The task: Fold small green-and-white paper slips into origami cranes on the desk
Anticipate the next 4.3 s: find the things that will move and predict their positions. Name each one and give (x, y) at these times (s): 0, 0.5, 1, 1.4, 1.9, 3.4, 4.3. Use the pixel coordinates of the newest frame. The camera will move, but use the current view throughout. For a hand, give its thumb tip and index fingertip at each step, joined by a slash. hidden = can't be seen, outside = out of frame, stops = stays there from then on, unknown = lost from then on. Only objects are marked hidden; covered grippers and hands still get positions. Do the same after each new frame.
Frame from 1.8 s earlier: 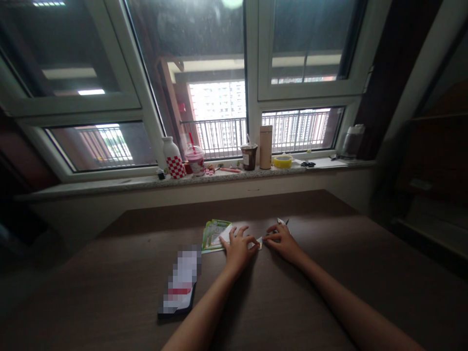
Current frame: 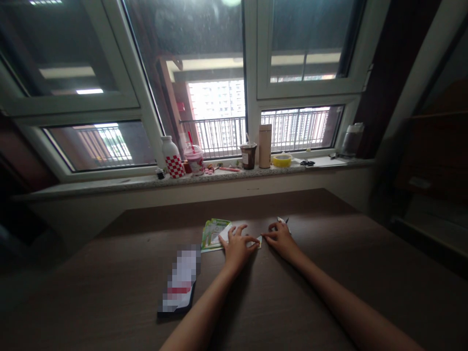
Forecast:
right hand: (266, 237)/(260, 234) (262, 237)/(261, 237) (259, 240)/(261, 237) (260, 245)/(261, 237) (262, 238)/(262, 237) (263, 243)/(261, 243) (263, 238)/(259, 236)

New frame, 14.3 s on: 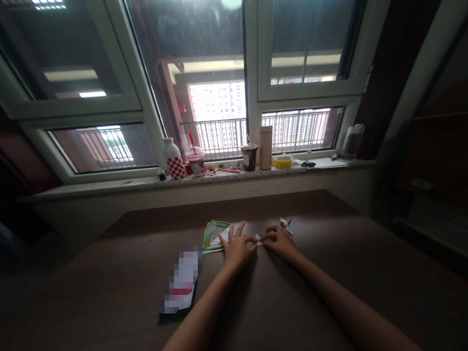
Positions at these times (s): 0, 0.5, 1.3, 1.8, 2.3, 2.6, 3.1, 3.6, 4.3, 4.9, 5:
left hand: (256, 246)/(258, 243) (260, 244)/(258, 242) (254, 245)/(257, 242) (254, 246)/(257, 243) (256, 244)/(257, 243) (256, 241)/(256, 243) (258, 247)/(259, 241) (254, 241)/(254, 233) (252, 242)/(254, 239) stops

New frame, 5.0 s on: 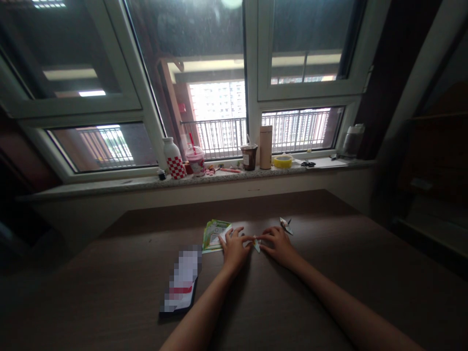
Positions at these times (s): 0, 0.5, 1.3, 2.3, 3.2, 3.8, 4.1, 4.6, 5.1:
right hand: (260, 246)/(256, 238) (260, 246)/(256, 239) (261, 243)/(258, 239) (267, 245)/(261, 246) (264, 246)/(261, 246) (263, 241)/(263, 243) stops

